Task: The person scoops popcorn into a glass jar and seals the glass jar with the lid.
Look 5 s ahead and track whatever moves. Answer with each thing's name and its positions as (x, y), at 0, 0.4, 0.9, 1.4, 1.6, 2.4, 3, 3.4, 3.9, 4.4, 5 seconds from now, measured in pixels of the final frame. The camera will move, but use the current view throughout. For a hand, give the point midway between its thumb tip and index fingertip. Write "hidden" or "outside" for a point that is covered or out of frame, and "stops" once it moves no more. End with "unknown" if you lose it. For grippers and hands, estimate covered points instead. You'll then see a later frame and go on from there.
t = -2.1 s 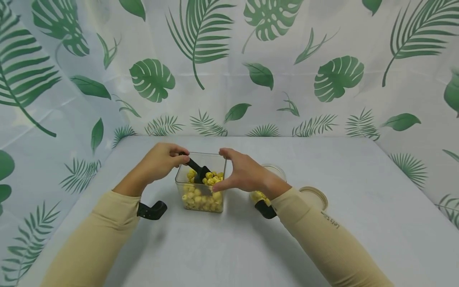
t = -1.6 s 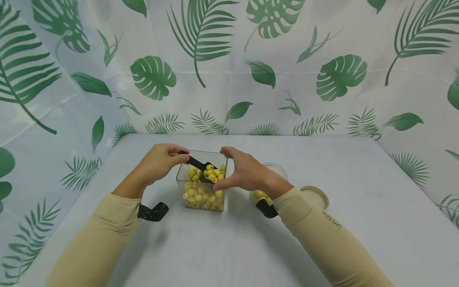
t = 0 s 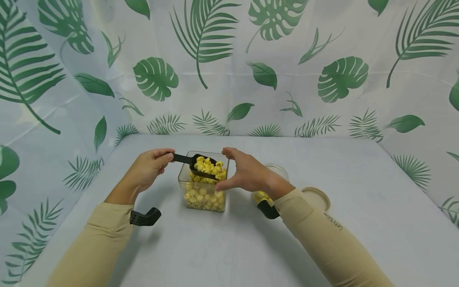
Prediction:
black plastic scoop: (198, 163) (199, 163) (201, 163) (197, 162) (193, 159) (220, 149) (249, 156) (255, 161) (249, 156) (208, 152) (202, 170)
scoopful of yellow popcorn: (208, 167) (210, 166) (212, 167) (208, 165) (205, 161) (233, 152) (260, 160) (272, 175) (274, 179) stops
left hand: (183, 152) (184, 153) (187, 154) (181, 153) (177, 151) (203, 141) (233, 142) (244, 145) (235, 141) (192, 137) (197, 152)

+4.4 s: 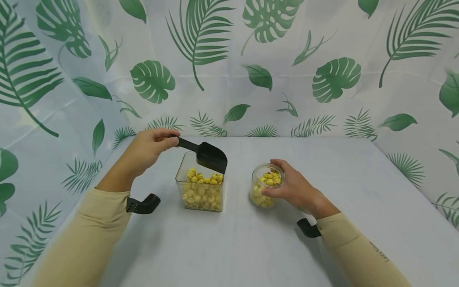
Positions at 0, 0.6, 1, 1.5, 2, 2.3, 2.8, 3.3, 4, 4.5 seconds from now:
black plastic scoop: (204, 152) (199, 170) (203, 172) stops
round beige jar lid: (310, 198) (310, 198) (310, 198) (310, 198) (310, 198) (310, 198) (308, 197) (300, 185) (269, 173) (266, 172)
left hand: (189, 138) (194, 153) (198, 157) (204, 153) (260, 164) (277, 173) (276, 176) stops
right hand: (273, 175) (273, 175) (273, 175) (278, 175) (302, 181) (313, 187) (316, 198) (305, 184) (273, 169) (270, 170)

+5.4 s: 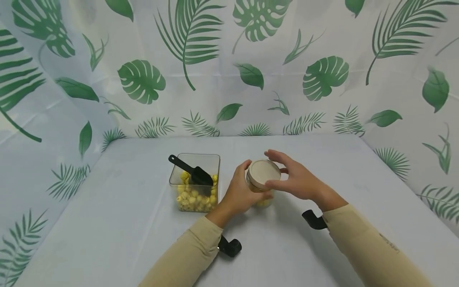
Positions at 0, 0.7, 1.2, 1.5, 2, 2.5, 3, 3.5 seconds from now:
right hand: (272, 166) (273, 176) stops

